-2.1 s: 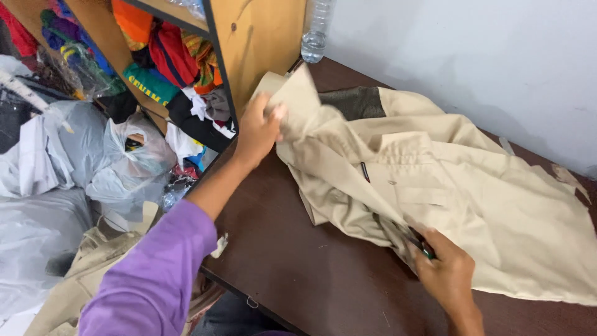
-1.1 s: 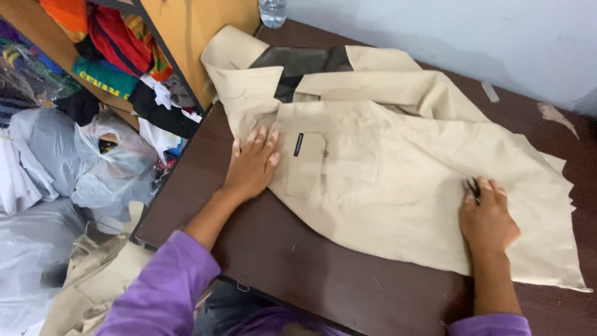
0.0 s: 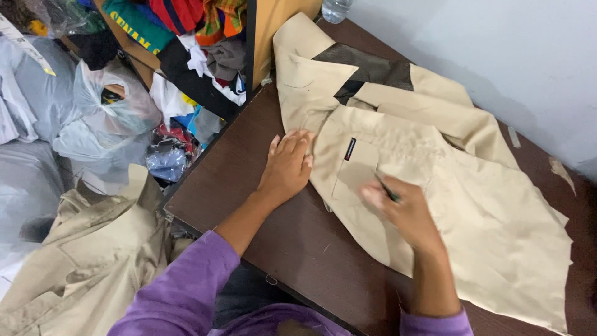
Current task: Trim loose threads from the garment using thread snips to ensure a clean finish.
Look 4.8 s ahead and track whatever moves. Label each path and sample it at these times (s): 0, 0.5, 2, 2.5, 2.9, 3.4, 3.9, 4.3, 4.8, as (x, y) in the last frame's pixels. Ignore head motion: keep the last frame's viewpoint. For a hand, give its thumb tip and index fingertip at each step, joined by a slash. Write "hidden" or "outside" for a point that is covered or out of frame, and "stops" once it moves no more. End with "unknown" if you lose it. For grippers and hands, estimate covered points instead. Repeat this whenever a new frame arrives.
beige collared shirt: (420, 177) (420, 177) (420, 177) (420, 177) (426, 180) (437, 178) (439, 173) (437, 169) (435, 169)
black thread snips: (387, 189) (349, 200) (437, 210) (488, 281) (439, 196) (397, 165) (397, 166) (370, 174) (366, 188)
right hand: (361, 195)/(360, 196) (342, 200)/(346, 208) (429, 208)/(429, 206) (483, 283)/(454, 285) (426, 188)/(409, 201) (391, 163)/(392, 163) (389, 164)/(390, 168) (351, 173)/(353, 176) (351, 184)/(350, 198)

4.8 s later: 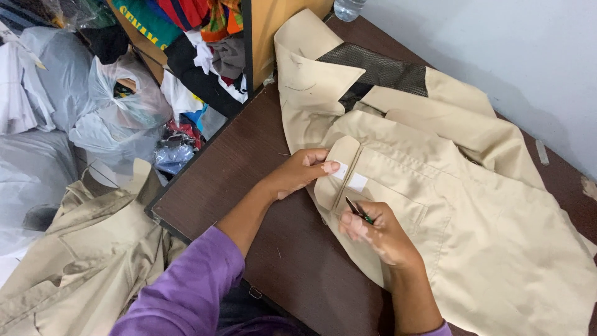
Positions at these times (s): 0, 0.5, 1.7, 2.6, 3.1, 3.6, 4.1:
beige collared shirt: (443, 191) (447, 192) (446, 190) (444, 186) (444, 200) (460, 201) (460, 201)
black thread snips: (359, 212) (364, 187) (356, 193) (371, 229) (378, 278) (388, 335) outside
left hand: (336, 167)/(339, 168) (346, 174)/(344, 175) (338, 169)/(350, 161) (340, 168)/(348, 162) (339, 153)/(350, 155) (357, 326)/(365, 272) (414, 254)/(430, 248)
right hand: (342, 207)/(341, 222) (347, 186)/(345, 194) (344, 194)/(356, 194) (347, 221)/(352, 236) (324, 286)/(300, 265) outside/(444, 318) outside

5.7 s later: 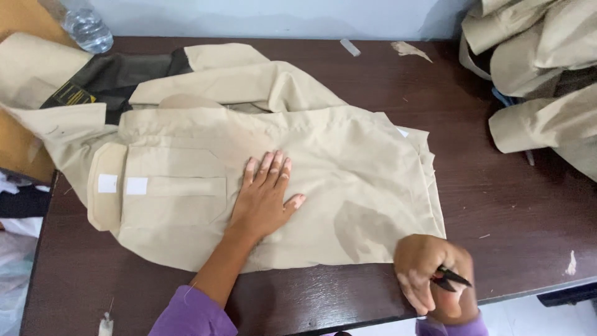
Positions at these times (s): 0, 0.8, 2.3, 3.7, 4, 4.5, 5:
beige collared shirt: (261, 163) (262, 168) (255, 174) (240, 176) (238, 178) (235, 179) (237, 165)
black thread snips: (450, 279) (295, 123) (265, 149) (249, 161) (253, 160) (257, 138) (213, 144)
left hand: (302, 195)/(287, 159) (254, 185)/(219, 148) (249, 184)/(210, 148) (215, 171)/(214, 167) (216, 172)/(215, 170) (229, 198)/(238, 190) (182, 169)/(181, 157)
right hand: (447, 276)/(425, 291) (279, 124)/(277, 125) (246, 164)/(239, 156) (248, 169)/(250, 163) (251, 165)/(251, 162) (233, 152)/(236, 142) (205, 152)/(212, 142)

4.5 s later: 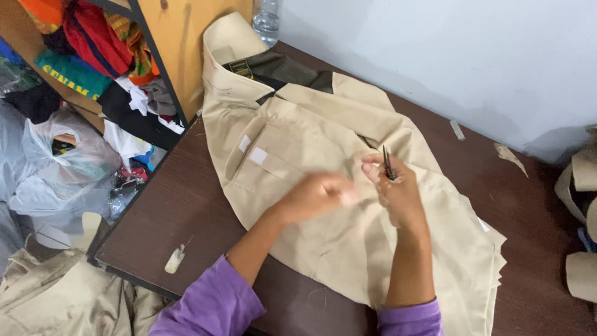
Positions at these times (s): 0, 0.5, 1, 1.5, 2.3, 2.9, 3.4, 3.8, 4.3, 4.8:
beige collared shirt: (354, 187) (351, 176) (350, 178) (350, 175) (351, 177) (348, 178) (349, 179) (347, 180) (363, 187) (367, 189)
black thread snips: (388, 164) (335, 150) (343, 150) (391, 175) (347, 156) (371, 142) (342, 156) (363, 151) (415, 180) (430, 206)
left hand: (343, 199)/(350, 196) (305, 157)/(312, 148) (303, 156)/(308, 147) (296, 154)/(303, 140) (288, 151)/(293, 136) (294, 153)/(299, 140) (298, 156)/(307, 144) (298, 154)/(306, 140) (350, 165)/(348, 158) (363, 173)/(331, 159)
right hand: (363, 165)/(366, 158) (326, 153)/(332, 148) (333, 151)/(331, 153) (362, 174)/(364, 180) (328, 156)/(331, 151) (349, 141)/(349, 155) (345, 168)/(346, 158) (352, 154)/(363, 150) (393, 170)/(398, 176) (398, 189)/(404, 196)

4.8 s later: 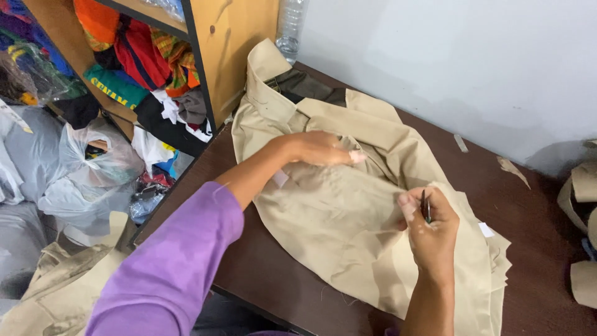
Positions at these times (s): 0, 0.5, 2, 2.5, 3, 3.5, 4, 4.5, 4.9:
black thread snips: (426, 207) (383, 222) (332, 208) (334, 206) (335, 207) (345, 217) (329, 211) stops
left hand: (363, 174)/(335, 165) (321, 176)/(324, 178) (308, 168)/(305, 180) (309, 170)/(303, 182) (308, 171)/(303, 183) (311, 175)/(312, 181) stops
right hand: (397, 191)/(403, 198) (376, 192)/(381, 207) (326, 210)/(327, 220) (328, 210)/(329, 221) (330, 211)/(328, 216) (329, 203)/(331, 199) (321, 212)/(321, 227) stops

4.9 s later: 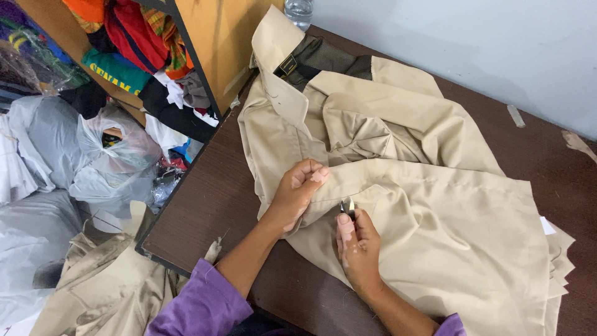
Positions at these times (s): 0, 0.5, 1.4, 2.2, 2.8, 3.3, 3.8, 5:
beige collared shirt: (398, 186) (399, 186) (393, 187) (391, 187) (391, 187) (389, 187) stops
black thread snips: (349, 210) (348, 221) (346, 212) (355, 227) (355, 228) (331, 262) (336, 241) (334, 245)
right hand: (342, 216)/(340, 229) (338, 224)/(334, 229) (341, 221)/(336, 221) (343, 216)/(340, 209) (344, 214)/(335, 214) (313, 254)/(320, 253) (325, 237)/(314, 224) (313, 235)/(322, 239)

